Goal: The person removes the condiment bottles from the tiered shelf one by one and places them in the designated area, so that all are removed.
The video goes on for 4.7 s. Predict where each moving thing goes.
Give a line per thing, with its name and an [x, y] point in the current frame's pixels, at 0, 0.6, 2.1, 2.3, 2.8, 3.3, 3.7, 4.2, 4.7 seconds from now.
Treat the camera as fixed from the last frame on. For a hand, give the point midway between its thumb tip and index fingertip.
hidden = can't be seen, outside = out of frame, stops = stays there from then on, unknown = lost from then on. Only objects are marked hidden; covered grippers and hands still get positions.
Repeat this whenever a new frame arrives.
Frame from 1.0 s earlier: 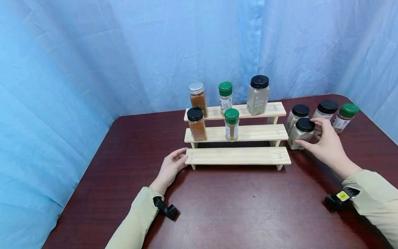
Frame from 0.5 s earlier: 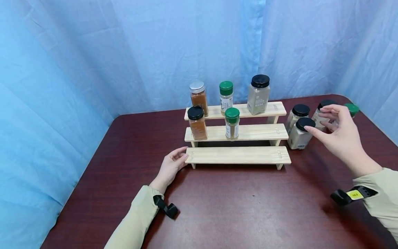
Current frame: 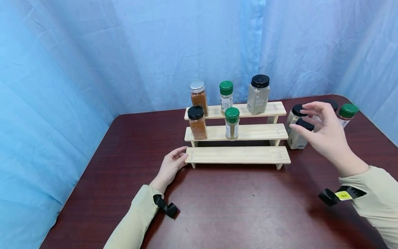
small green-capped spice bottle: [232, 124] [232, 124] [232, 124] [232, 124] [232, 124] [232, 124] [236, 122] [243, 128] [253, 131]
right hand: [299, 116] [266, 117] [237, 124] [236, 124] [236, 122] [236, 121] [240, 120] [248, 125] [259, 129]

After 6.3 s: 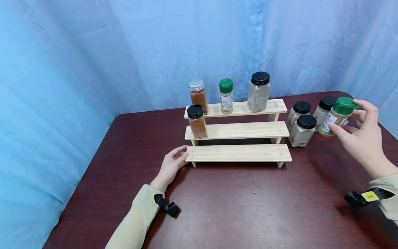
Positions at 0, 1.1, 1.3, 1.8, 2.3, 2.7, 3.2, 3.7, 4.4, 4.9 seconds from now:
small green-capped spice bottle: [336, 117] [331, 130] stops
right hand: [343, 113] [338, 124] [338, 125] [337, 125] [341, 113] [327, 105] [285, 110] [248, 116] [214, 120] [204, 120]

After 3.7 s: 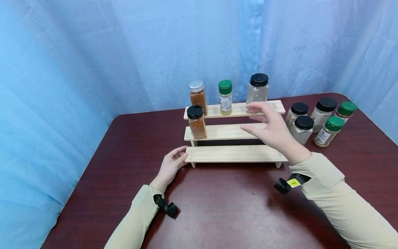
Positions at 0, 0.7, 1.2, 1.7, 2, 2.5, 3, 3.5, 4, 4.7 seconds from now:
black-lidded jar of orange spice: [197, 122] [197, 122] [197, 122] [197, 122] [197, 122] [199, 128] [208, 135] [218, 145] [230, 152] [253, 151]
right hand: [247, 116] [213, 121] [204, 121] [202, 121] [202, 121] [205, 126] [214, 133] [225, 143] [236, 150] [259, 149]

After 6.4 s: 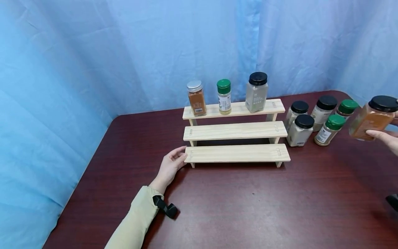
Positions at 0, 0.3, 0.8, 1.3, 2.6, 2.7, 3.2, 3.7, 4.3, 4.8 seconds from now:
black-lidded jar of orange spice: [373, 119] [366, 127] [355, 130] [357, 130] [361, 130] stops
right hand: [379, 119] [373, 121] [363, 123] [365, 123] [377, 108] [372, 106] [320, 107] [288, 105] [268, 92] [259, 89]

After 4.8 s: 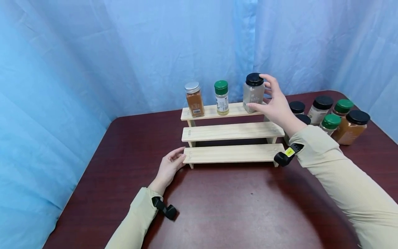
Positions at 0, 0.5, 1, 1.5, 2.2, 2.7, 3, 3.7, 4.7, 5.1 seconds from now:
black-lidded jar of gray powder: [253, 93] [253, 93] [253, 98] [258, 110] [285, 138] [312, 144] [311, 148] [306, 148] [305, 147] [309, 144]
right hand: [256, 90] [256, 90] [255, 96] [262, 107] [290, 136] [316, 141] [314, 143] [307, 144] [312, 144] [313, 140]

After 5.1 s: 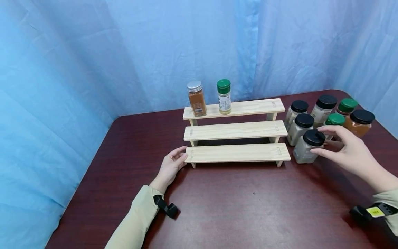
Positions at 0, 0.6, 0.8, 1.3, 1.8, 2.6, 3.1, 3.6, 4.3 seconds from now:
small green-capped bottle of pale seasoning: [224, 97] [224, 97] [224, 97] [224, 97] [224, 97] [224, 97] [224, 97] [224, 97] [241, 88]
right hand: [316, 140] [315, 122] [297, 118] [252, 99] [230, 93] [227, 94] [227, 94] [228, 94] [245, 83]

